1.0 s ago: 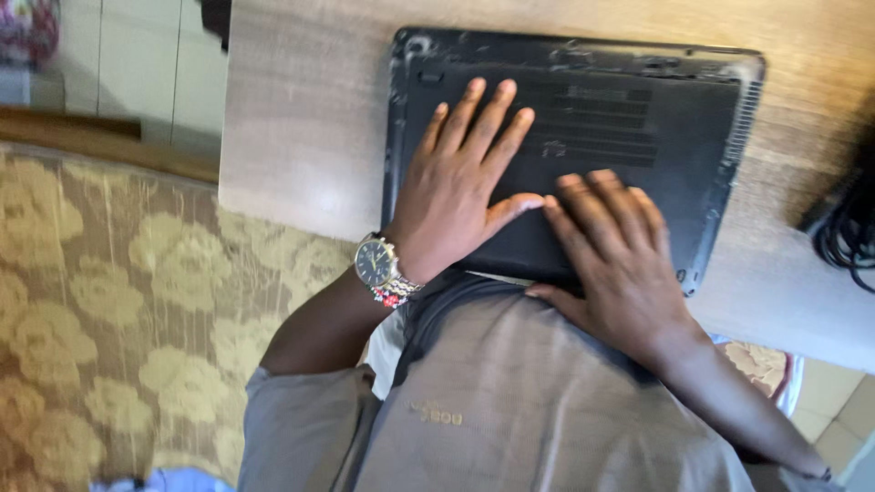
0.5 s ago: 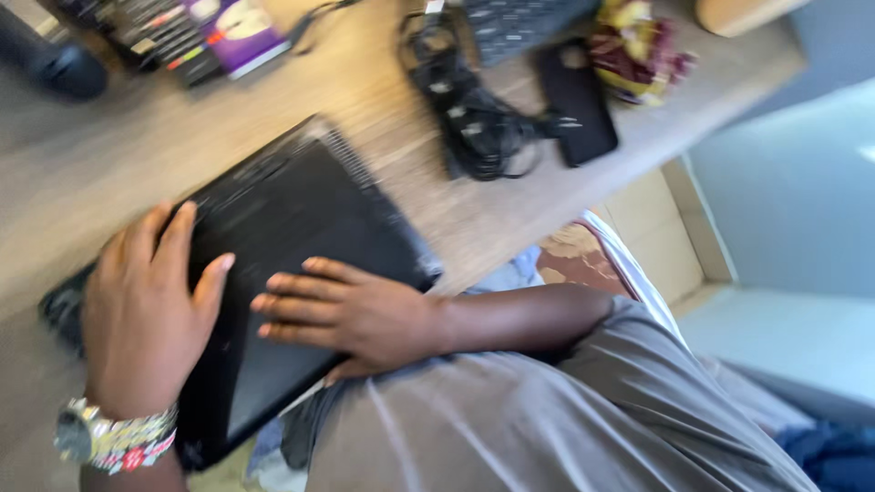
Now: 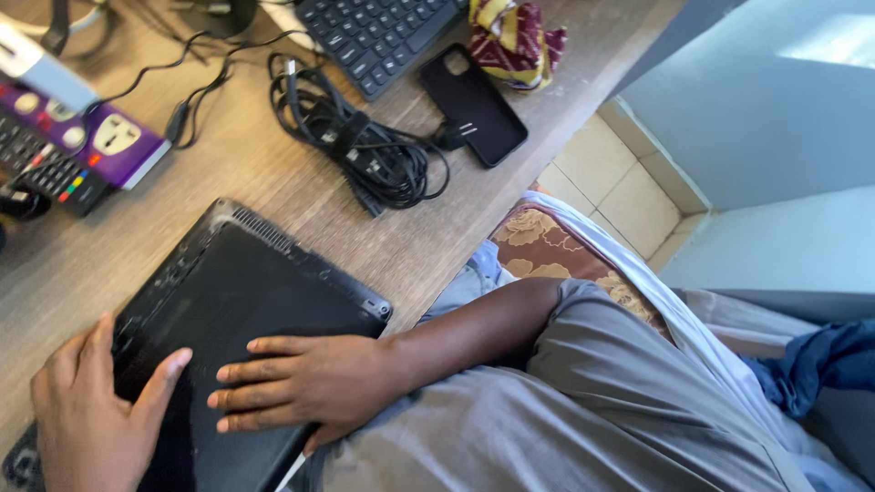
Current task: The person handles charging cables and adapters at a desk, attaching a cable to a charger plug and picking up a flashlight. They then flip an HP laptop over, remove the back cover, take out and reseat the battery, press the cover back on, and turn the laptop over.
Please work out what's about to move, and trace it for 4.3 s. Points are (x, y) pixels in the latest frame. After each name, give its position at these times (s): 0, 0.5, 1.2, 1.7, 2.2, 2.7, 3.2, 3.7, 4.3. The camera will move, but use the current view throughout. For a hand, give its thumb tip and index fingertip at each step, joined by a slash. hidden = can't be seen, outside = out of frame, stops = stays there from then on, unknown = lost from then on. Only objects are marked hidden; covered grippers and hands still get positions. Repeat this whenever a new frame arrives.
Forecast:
black HP laptop: (212, 376) (203, 386) (200, 381) (197, 368) (206, 382) (195, 371) (198, 377) (196, 383) (202, 384)
left hand: (180, 360)/(103, 323) (186, 358)/(114, 324) (192, 367)/(105, 329) (227, 337)/(188, 288) (209, 336)/(199, 299) (232, 313)/(205, 272) (233, 292)/(226, 258) (235, 304)/(229, 268) (96, 399)/(27, 381)
right hand: (321, 451)/(222, 428) (310, 471)/(214, 431) (293, 478)/(220, 431) (296, 472)/(217, 430) (305, 479)/(218, 436) (296, 475)/(215, 431) (294, 480)/(213, 441) (292, 480)/(220, 439) (268, 490)/(202, 433)

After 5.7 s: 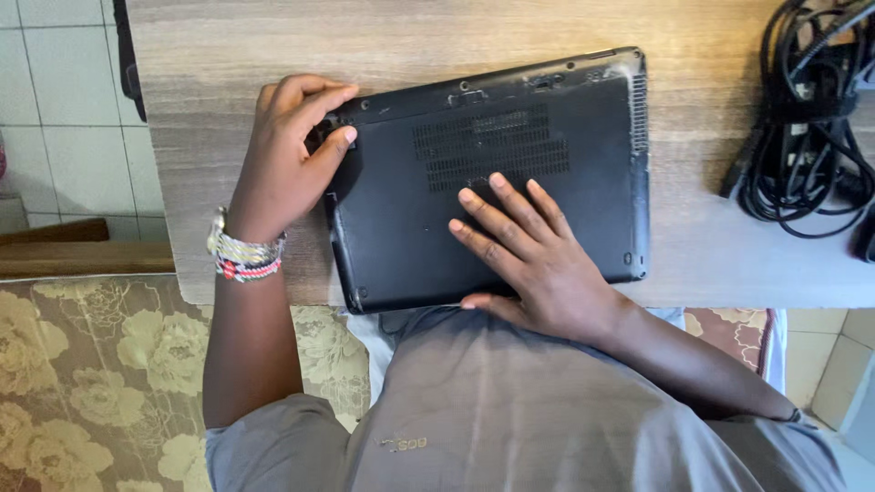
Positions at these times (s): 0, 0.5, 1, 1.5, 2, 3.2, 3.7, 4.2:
black HP laptop: (485, 182) (483, 171) (481, 176) (474, 183) (459, 200) (468, 219) (471, 192) (479, 183)
left hand: (352, 134)/(356, 89) (481, 139)/(484, 80) (331, 207)/(278, 150) (297, 168)/(263, 127) (281, 170)/(288, 133) (271, 283)/(248, 284) (281, 220)/(261, 211) (294, 210)/(269, 185)
right hand: (466, 305)/(455, 222) (535, 260)/(548, 184) (630, 213)/(676, 129) (652, 200)/(671, 121) (653, 191)/(667, 116) (676, 201)/(672, 164) (649, 210)/(647, 185) (640, 220)/(635, 191)

